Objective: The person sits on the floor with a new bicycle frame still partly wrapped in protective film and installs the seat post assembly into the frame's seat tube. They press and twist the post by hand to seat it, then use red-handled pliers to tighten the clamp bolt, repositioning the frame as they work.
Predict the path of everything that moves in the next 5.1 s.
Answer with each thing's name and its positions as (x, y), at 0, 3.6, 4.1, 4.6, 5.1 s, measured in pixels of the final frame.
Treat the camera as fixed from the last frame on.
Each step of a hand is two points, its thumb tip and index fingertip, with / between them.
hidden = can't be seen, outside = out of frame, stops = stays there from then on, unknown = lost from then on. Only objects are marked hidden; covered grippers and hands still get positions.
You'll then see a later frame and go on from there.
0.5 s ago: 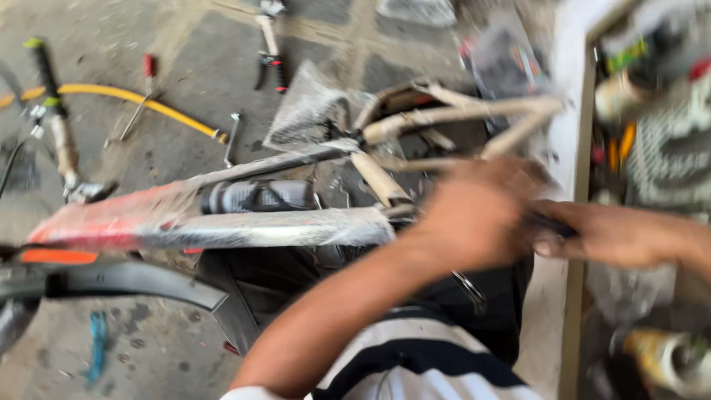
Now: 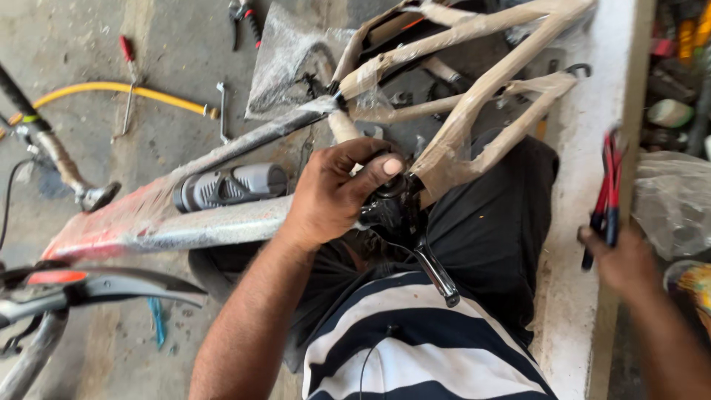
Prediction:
film-wrapped bicycle frame: (339, 122) hidden hidden (325, 70) (261, 18)
dirty rag: hidden (417, 187) (373, 232) (389, 231) (389, 231)
right hand: (573, 229)/(591, 231) (403, 193)/(401, 168) (360, 220)/(354, 200) outside outside

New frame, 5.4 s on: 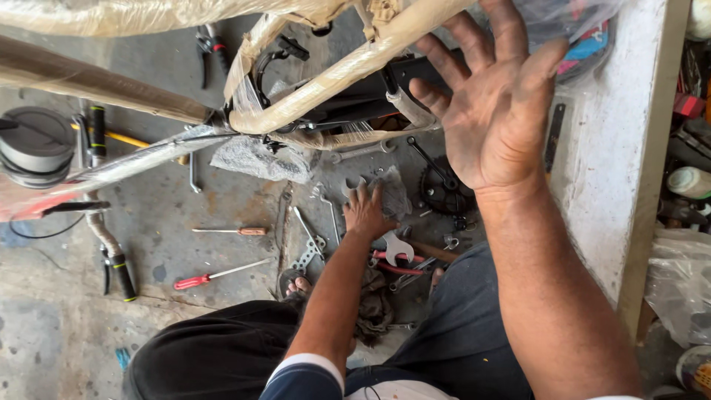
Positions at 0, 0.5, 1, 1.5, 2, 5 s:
film-wrapped bicycle frame: (211, 118) (234, 131) (246, 132) (246, 129) (246, 129) (226, 133)
small clear plastic bag: (390, 194) (436, 270) (440, 278) (440, 278) hidden hidden
large flat double-ended wrench: (390, 237) (390, 237) (370, 226) (343, 260) (325, 243) (319, 321)
left hand: (406, 223)/(385, 168) (426, 305)/(424, 265) (396, 265)/(405, 234) (397, 296)/(398, 282) (348, 296)/(328, 260) unknown
right hand: (559, 78)/(484, 3) (565, 103)/(489, 44) (519, 94)/(482, 55) (611, 225)/(628, 196) (408, 264)/(413, 250) (462, 38)/outside

